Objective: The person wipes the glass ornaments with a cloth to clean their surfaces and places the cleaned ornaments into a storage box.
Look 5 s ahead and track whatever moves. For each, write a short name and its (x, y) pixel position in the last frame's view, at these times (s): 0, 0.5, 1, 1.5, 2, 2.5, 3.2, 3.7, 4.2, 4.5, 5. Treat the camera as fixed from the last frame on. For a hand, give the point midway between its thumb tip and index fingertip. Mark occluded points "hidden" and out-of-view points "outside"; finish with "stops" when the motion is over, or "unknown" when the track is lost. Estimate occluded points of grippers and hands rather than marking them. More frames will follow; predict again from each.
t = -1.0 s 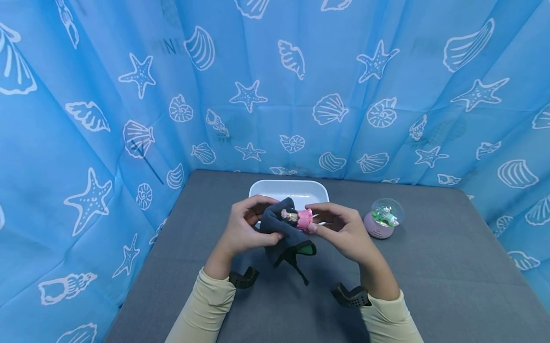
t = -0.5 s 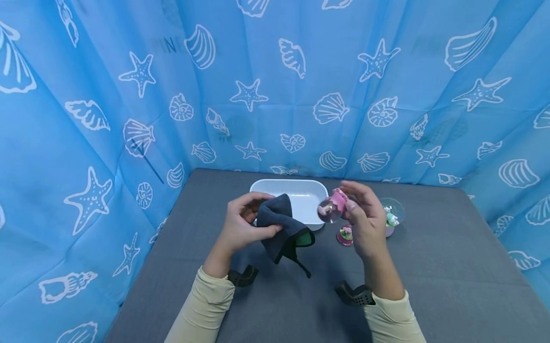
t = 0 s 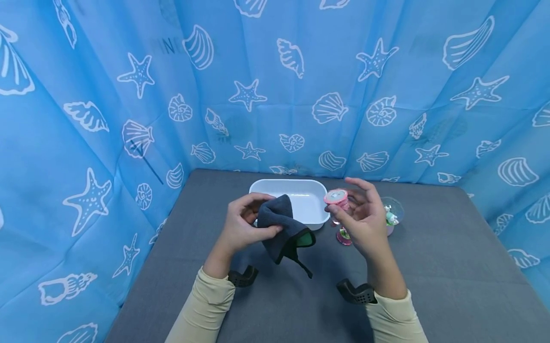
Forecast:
dark gray and green cloth: (284, 230) (284, 230) (285, 231) (286, 232) (287, 237) (287, 238) (288, 236) (290, 240) (284, 234) stops
small pink-based snow globe: (336, 204) (324, 209) (314, 214) (308, 218) (308, 224) (305, 222) (303, 220) (302, 221) (296, 218) stops
left hand: (281, 214) (282, 215) (284, 215) (286, 216) (288, 219) (289, 222) (293, 222) (293, 223) (286, 219) stops
right hand: (344, 194) (327, 210) (321, 215) (319, 218) (320, 224) (317, 220) (316, 219) stops

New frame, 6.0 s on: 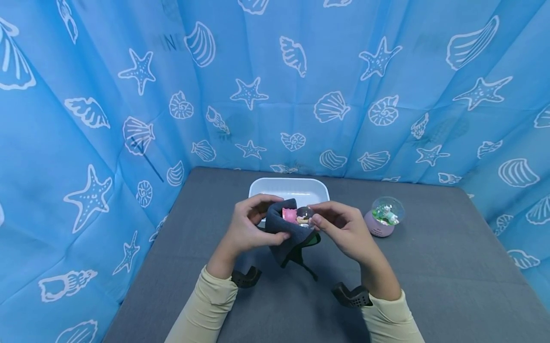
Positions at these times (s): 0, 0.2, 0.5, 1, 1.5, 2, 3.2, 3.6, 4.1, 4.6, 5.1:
small pink-based snow globe: (297, 216) (297, 218) (296, 216) (295, 216) (295, 215) (295, 216) (297, 217) (298, 218) (300, 216) (303, 215) (308, 212)
right hand: (317, 216) (318, 217) (317, 214) (316, 213) (315, 216) (313, 219) (316, 216) (317, 216) (319, 213) (321, 211) (327, 208)

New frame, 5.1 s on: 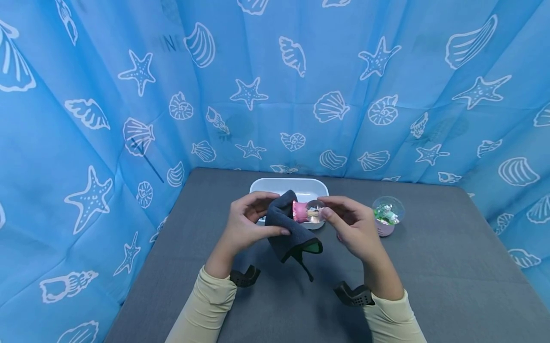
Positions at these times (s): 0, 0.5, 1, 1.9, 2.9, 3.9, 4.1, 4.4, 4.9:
dark gray and green cloth: (288, 229) (288, 228) (285, 229) (273, 221) (257, 221) (252, 220) stops
small pink-based snow globe: (308, 212) (318, 207) (324, 209) (330, 211) (309, 209) (292, 210) (291, 211) stops
left hand: (288, 214) (286, 214) (284, 213) (271, 207) (254, 205) stops
right hand: (327, 208) (337, 204) (341, 206) (346, 206) (316, 203) (294, 207) (292, 208) (290, 209) (290, 211)

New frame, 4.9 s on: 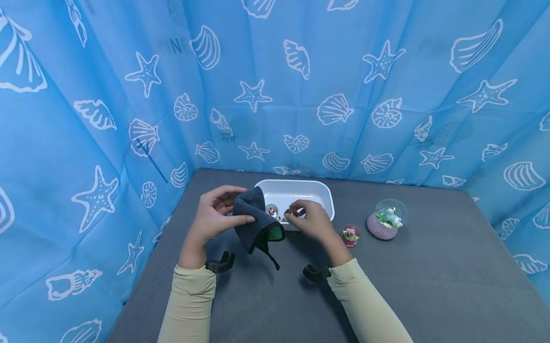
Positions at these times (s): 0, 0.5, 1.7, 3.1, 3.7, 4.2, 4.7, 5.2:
dark gray and green cloth: (255, 221) (257, 222) (260, 224) (274, 231) stops
small pink-based snow globe: (351, 234) (351, 234) (351, 234) (349, 235) (350, 235) (349, 235) (351, 234) (342, 225)
left hand: (254, 205) (255, 206) (260, 207) (277, 214) stops
right hand: (292, 213) (299, 209) (346, 220) (355, 232) (355, 241) (355, 241) (356, 235) (351, 228)

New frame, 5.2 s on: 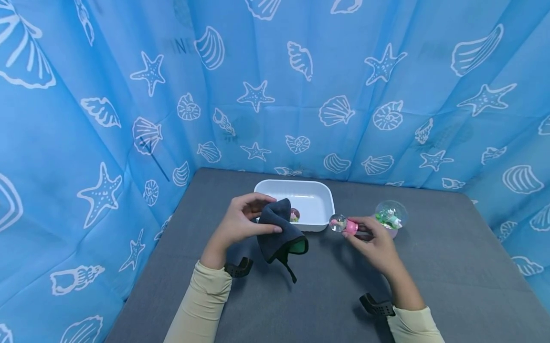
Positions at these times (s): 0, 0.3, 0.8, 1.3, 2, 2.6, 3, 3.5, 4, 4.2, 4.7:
dark gray and green cloth: (279, 232) (280, 233) (283, 235) (285, 236) (288, 233) (296, 233) stops
small pink-based snow globe: (343, 225) (339, 223) (325, 222) (312, 220) (306, 218) (312, 218) (311, 219) (309, 220) stops
left hand: (282, 215) (283, 216) (287, 219) (289, 220) (291, 218) (300, 220) (301, 219) (300, 220) (300, 220) stops
right hand: (351, 228) (347, 226) (334, 225) (322, 222) (314, 220) (319, 220) (319, 221) (318, 221) (317, 220) (321, 219) (325, 218)

